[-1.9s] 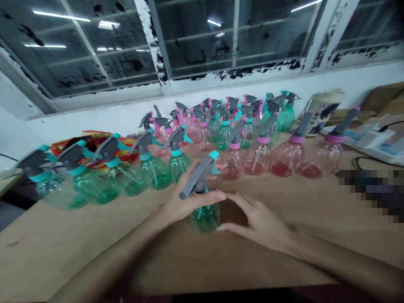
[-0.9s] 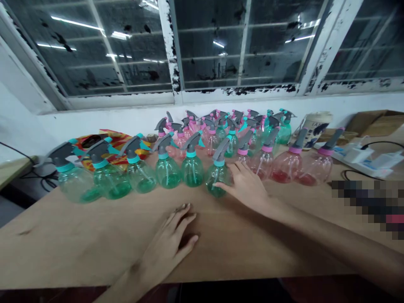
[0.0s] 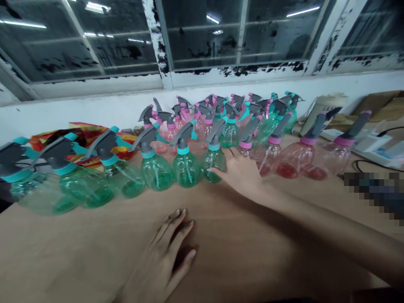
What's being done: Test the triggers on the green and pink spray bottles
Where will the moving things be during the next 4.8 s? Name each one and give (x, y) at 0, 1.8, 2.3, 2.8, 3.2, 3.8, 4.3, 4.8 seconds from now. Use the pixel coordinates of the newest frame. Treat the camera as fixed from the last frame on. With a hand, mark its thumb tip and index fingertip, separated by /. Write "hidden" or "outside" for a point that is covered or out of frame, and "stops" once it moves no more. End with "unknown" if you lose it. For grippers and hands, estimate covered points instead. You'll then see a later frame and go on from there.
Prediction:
pink spray bottle: (245, 147) (245, 206) (231, 207) (236, 192) (238, 188) stops
left hand: (187, 249)/(192, 223) (267, 195)/(252, 169) (237, 193)/(240, 183) (241, 186)/(244, 185) (244, 184)/(251, 181) (241, 185)/(249, 173) (240, 188)/(247, 183) (241, 188)/(245, 183)
right hand: (211, 168)/(222, 149) (228, 242)/(237, 199) (255, 212)/(247, 191) (244, 211)/(235, 188) (247, 215)/(237, 189) (249, 215)/(238, 188) (249, 212)/(238, 190) (250, 212)/(238, 189)

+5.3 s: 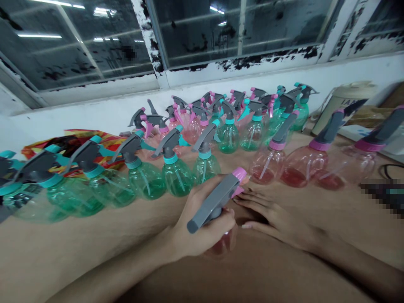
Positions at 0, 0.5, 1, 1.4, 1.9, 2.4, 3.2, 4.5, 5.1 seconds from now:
pink spray bottle: (219, 217) (218, 218) (217, 214) (218, 213) (218, 213) (218, 213) (218, 211) (219, 211) (238, 206)
left hand: (227, 211)/(236, 202) (228, 213)/(236, 205) (228, 208)/(232, 205) (228, 205)/(229, 204) (231, 205)/(235, 199) (230, 205)/(239, 201) (230, 204)/(238, 196) (242, 204)/(246, 189) (265, 205)/(250, 169)

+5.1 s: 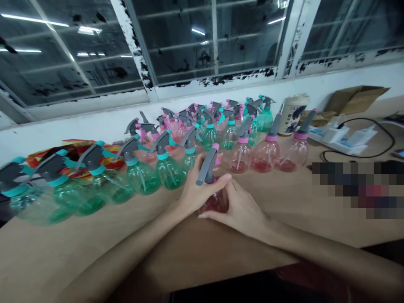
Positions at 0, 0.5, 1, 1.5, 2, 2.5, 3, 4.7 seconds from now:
pink spray bottle: (213, 183) (223, 173) (220, 155) (217, 150) stops
pink spray bottle: (242, 148) (242, 148) (242, 148) (242, 148) (242, 148) (241, 147) (248, 176) hidden
left hand: (229, 177)/(219, 155) (210, 197)/(206, 177) (201, 203)/(203, 194) (200, 202)/(201, 196) (198, 199)/(198, 194) (199, 198)/(198, 193) (205, 199)/(205, 193) unknown
right hand: (203, 215)/(214, 184) (217, 192)/(228, 172) (212, 168)/(226, 152) (209, 165)/(224, 145) (241, 153)/(253, 146) (235, 152)/(249, 141) (244, 188)/(262, 164) (230, 196)/(226, 183)

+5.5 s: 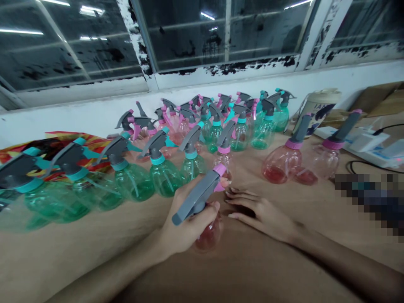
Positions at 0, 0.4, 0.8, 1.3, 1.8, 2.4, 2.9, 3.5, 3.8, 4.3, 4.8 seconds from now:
left hand: (216, 201)/(214, 201) (213, 201)/(214, 202) (218, 203)/(224, 193) (215, 204)/(219, 204) (215, 201)/(218, 201) (217, 199)/(220, 197) (216, 198)/(212, 200) (217, 196)/(212, 200) (218, 196)/(216, 195) (217, 195)/(215, 193) (217, 196)/(218, 191)
right hand: (232, 219)/(225, 204) (236, 220)/(226, 202) (236, 224)/(227, 200) (236, 224)/(227, 203) (239, 216)/(229, 195) (239, 216)/(228, 198) stops

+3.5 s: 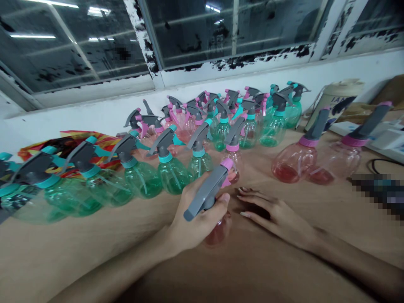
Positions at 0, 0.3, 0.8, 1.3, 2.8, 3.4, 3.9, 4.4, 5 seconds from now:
pink spray bottle: (212, 205) (212, 206) (211, 205) (212, 205) (250, 206) (286, 185) (267, 153) (263, 147) (263, 149)
left hand: (226, 195)/(221, 199) (227, 194)/(225, 194) (226, 193)/(224, 191) (226, 194)/(227, 189) (273, 193)/(267, 174) (252, 227)/(252, 197) (232, 223)/(239, 207) (229, 221)/(235, 205) (226, 222)/(230, 204)
right hand: (247, 215)/(236, 198) (246, 215)/(237, 197) (247, 215)/(237, 198) (246, 215)/(237, 197) (234, 240)/(246, 198) (278, 209)/(285, 175) (257, 169)/(275, 151) (256, 163)/(275, 142) (298, 156)/(318, 142)

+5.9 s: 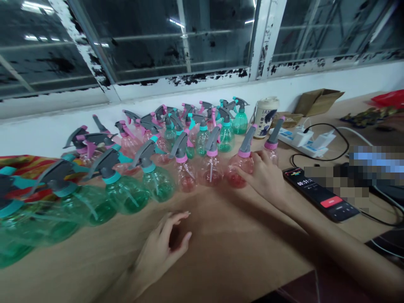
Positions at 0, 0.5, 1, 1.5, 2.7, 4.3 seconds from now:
pink spray bottle: (242, 161) (241, 161) (238, 191) (171, 241) (144, 236) (142, 232)
left hand: (184, 233)/(186, 217) (185, 234)/(188, 219) (183, 234)/(186, 217) (179, 250)/(172, 203) (154, 222)/(161, 204) (153, 218)/(156, 214)
right hand: (234, 166)/(247, 158) (233, 166)/(245, 160) (225, 202)/(242, 185) (151, 276)/(175, 236) (182, 246)/(175, 221) (189, 243)/(179, 222)

